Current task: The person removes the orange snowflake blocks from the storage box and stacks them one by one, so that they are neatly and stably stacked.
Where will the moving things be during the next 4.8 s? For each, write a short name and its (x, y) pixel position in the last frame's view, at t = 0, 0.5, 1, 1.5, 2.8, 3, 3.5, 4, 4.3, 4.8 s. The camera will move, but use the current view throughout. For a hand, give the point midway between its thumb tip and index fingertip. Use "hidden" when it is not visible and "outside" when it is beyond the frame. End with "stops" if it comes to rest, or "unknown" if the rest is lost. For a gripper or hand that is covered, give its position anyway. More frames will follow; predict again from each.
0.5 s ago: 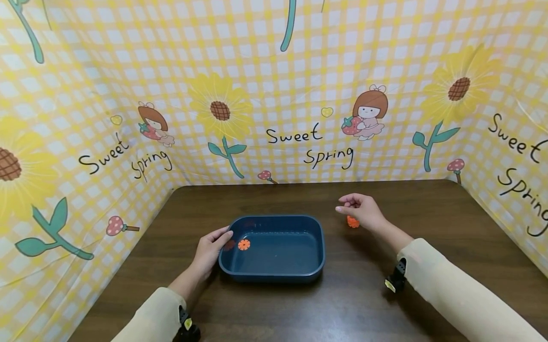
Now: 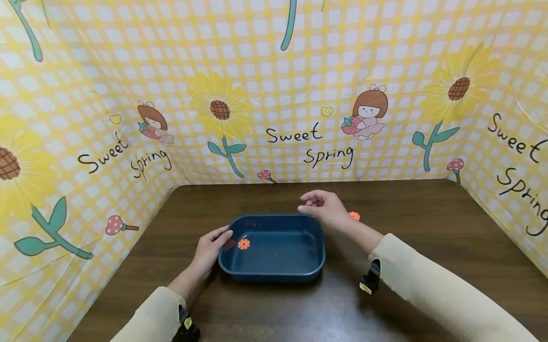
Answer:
right hand: (290, 203) (253, 212) (234, 225) (231, 233) (233, 246) stops

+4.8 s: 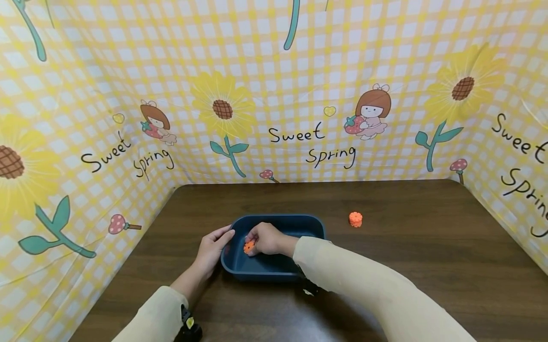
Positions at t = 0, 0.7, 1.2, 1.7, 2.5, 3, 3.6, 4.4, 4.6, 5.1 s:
orange snowflake block: (249, 246) (254, 241) (261, 233) (280, 224) (323, 204) (351, 204) (357, 211) (355, 216) stops
right hand: (238, 247) (242, 242) (251, 235) (270, 225) (312, 205) (339, 204) (347, 211) (346, 216) stops

